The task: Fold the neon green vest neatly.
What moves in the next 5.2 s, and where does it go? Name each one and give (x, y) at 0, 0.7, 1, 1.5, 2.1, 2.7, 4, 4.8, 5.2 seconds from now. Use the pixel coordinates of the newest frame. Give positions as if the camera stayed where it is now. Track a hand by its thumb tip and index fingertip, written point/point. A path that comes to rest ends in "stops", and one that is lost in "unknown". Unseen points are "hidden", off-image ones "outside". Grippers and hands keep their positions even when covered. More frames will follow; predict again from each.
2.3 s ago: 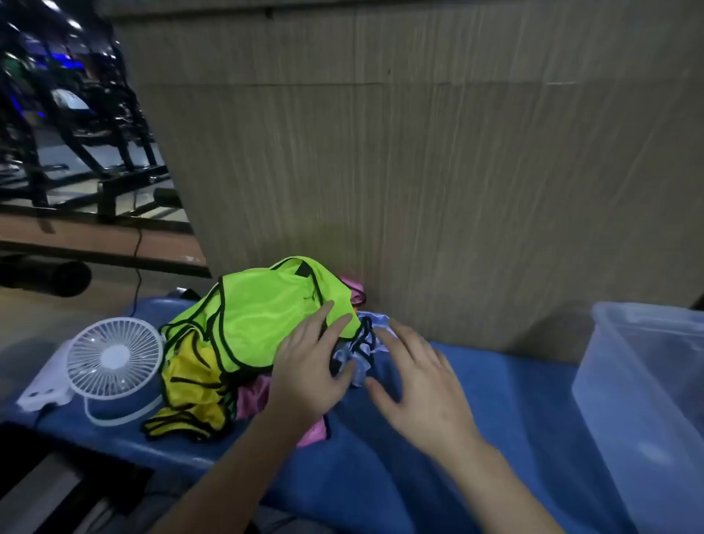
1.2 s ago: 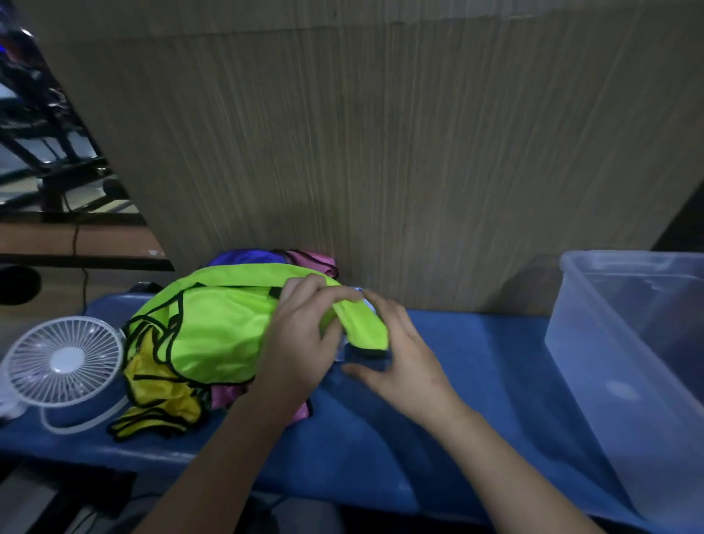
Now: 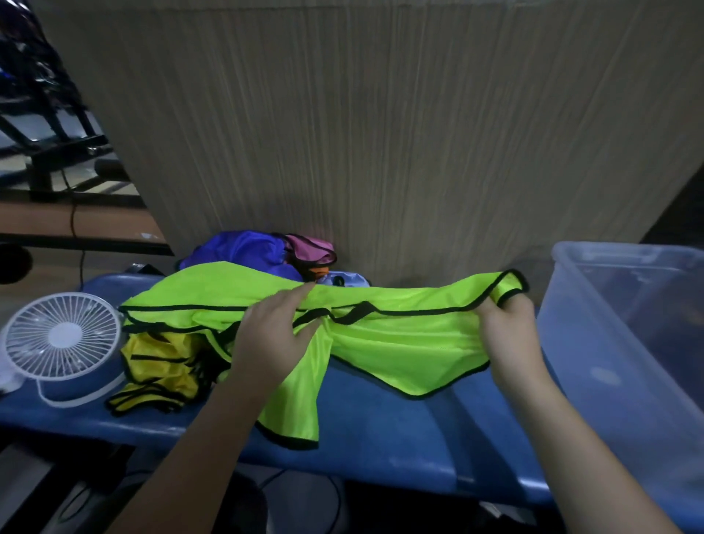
neon green vest: (330, 322) (289, 348) (282, 363) (367, 366) (402, 364) (391, 366) (384, 410) (407, 384) (420, 502)
left hand: (319, 321)/(310, 287) (366, 333)/(364, 323) (378, 348)/(379, 331) (312, 412)/(324, 351) (325, 380)/(326, 353) (253, 383)/(263, 384) (305, 372)/(307, 366) (370, 366)/(394, 341) (352, 422)/(393, 426)
right hand: (470, 295)/(465, 302) (357, 389)/(363, 325) (369, 371)/(373, 322) (449, 338)/(460, 317) (329, 432)/(320, 384) (294, 455)/(261, 414) (421, 384)/(441, 405) (449, 378)/(426, 333) (461, 437)/(422, 432)

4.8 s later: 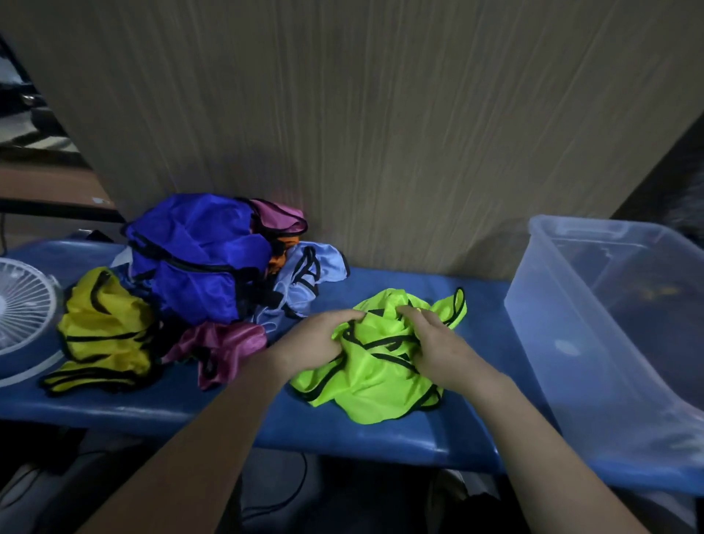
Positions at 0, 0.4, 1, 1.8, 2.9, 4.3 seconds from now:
neon green vest: (377, 358) (387, 474) (368, 446) (364, 424) (357, 444) (344, 446)
left hand: (340, 340)/(366, 314) (319, 397)/(361, 400) (333, 334)/(356, 327) (304, 292)/(304, 274) (365, 332)/(368, 323) (353, 330)/(354, 329)
right hand: (420, 351)/(398, 306) (430, 410)/(391, 406) (413, 344)/(399, 344) (428, 303)/(437, 306) (359, 350)/(372, 312) (363, 349)/(376, 356)

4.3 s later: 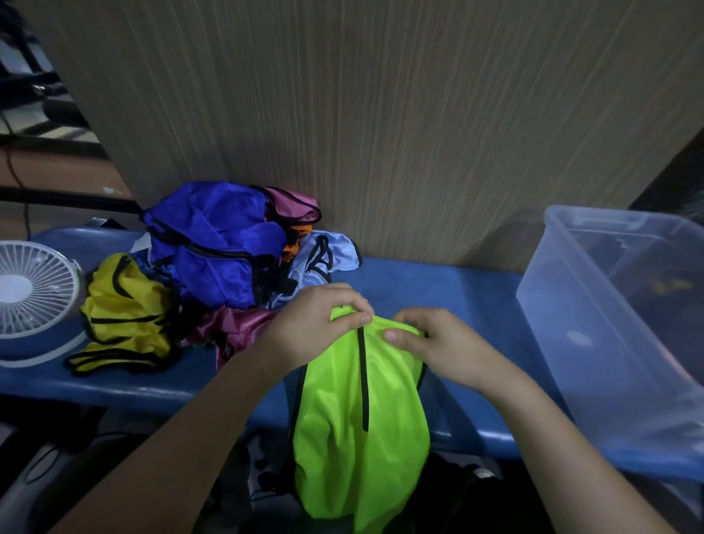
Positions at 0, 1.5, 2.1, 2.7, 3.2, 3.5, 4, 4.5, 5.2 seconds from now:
neon green vest: (361, 427) (363, 437) (355, 437) (362, 499) (351, 460) (343, 462) (355, 433) (359, 435) (353, 428)
left hand: (370, 316)/(371, 315) (345, 322)/(360, 317) (346, 326)/(355, 331) (254, 366)/(278, 387) (252, 314)/(273, 294) (343, 338)/(355, 308) (367, 342)/(373, 299) (374, 357)/(392, 311) (342, 329)/(355, 332)
right hand: (380, 335)/(392, 342) (406, 323)/(409, 328) (402, 326)/(387, 312) (469, 368)/(450, 385) (490, 314)/(476, 315) (405, 313)/(391, 318) (363, 334)/(364, 310) (379, 339)/(372, 328) (364, 346)/(391, 351)

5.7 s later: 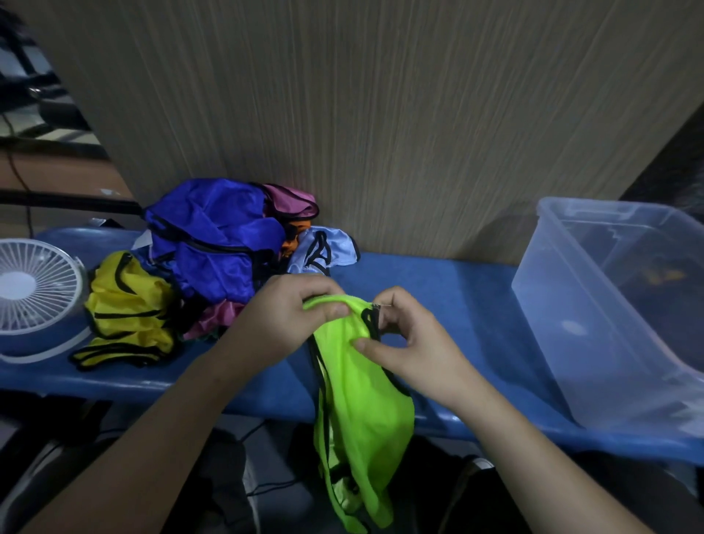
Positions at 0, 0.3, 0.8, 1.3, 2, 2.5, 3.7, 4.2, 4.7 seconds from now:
neon green vest: (363, 410) (343, 395) (342, 378) (358, 367) (386, 315) (411, 350) (415, 365) (407, 381) (411, 369)
left hand: (352, 306)/(346, 311) (315, 261)/(315, 276) (274, 228)/(280, 241) (291, 219)/(296, 227) (349, 146)/(355, 149) (382, 227)/(380, 234) (408, 486)/(422, 454) (379, 293)/(377, 279) (383, 293)/(370, 284)
right hand: (353, 342)/(373, 323) (344, 372)/(363, 342) (366, 376)/(381, 367) (399, 345)/(419, 333) (410, 271)/(424, 263) (421, 269)/(429, 261) (461, 395)/(447, 369) (446, 314)/(444, 287) (451, 284)/(460, 293)

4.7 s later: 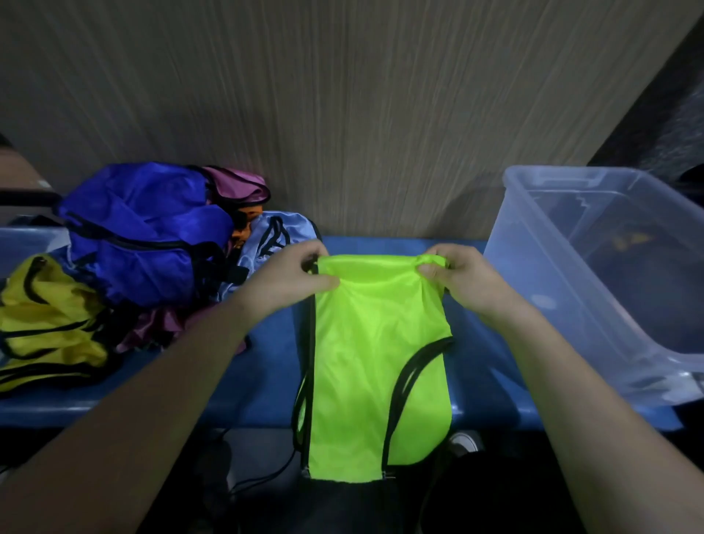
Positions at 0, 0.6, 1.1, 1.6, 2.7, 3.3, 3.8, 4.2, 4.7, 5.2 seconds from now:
neon green vest: (376, 361) (350, 344) (351, 341) (365, 285) (379, 308) (375, 308) (374, 311) (368, 325) (362, 318) (359, 316)
left hand: (342, 282)/(329, 273) (314, 257)/(314, 243) (312, 250)/(309, 232) (310, 237)/(309, 226) (349, 272)/(357, 257) (364, 321)/(362, 277) (379, 269)/(371, 254) (372, 296)/(371, 280) (339, 274)/(344, 263) (332, 273)/(335, 260)
right hand: (416, 267)/(425, 276) (409, 264)/(425, 262) (405, 261)/(407, 260) (403, 248)/(406, 242) (417, 284)/(406, 277) (407, 316)/(420, 290) (410, 334)/(441, 320) (423, 318)/(432, 314) (405, 287)/(408, 268) (396, 272)/(393, 271)

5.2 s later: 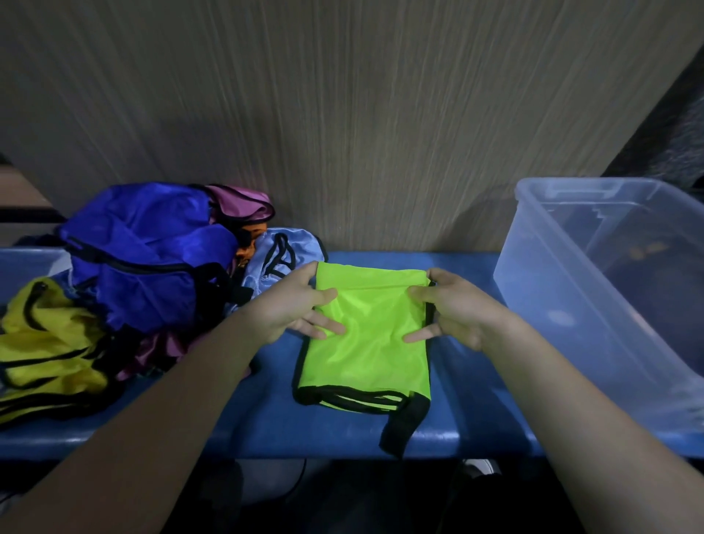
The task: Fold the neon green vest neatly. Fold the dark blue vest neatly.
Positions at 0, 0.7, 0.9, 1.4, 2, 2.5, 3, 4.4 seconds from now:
neon green vest: (368, 337) (356, 318) (353, 319) (353, 320) (344, 321) (375, 306) (410, 266) (405, 267)
left hand: (339, 293)/(342, 279) (320, 313)/(326, 302) (310, 314)/(323, 309) (333, 300)/(339, 279) (338, 333)/(339, 301) (332, 310)/(324, 292) (316, 321)/(317, 308) (204, 286)/(211, 272)
right hand: (406, 291)/(403, 289) (403, 312)/(401, 300) (413, 324)/(398, 316) (376, 309)/(378, 296) (352, 350)/(352, 310) (378, 349)/(377, 324) (425, 284)/(415, 267) (302, 318)/(294, 297)

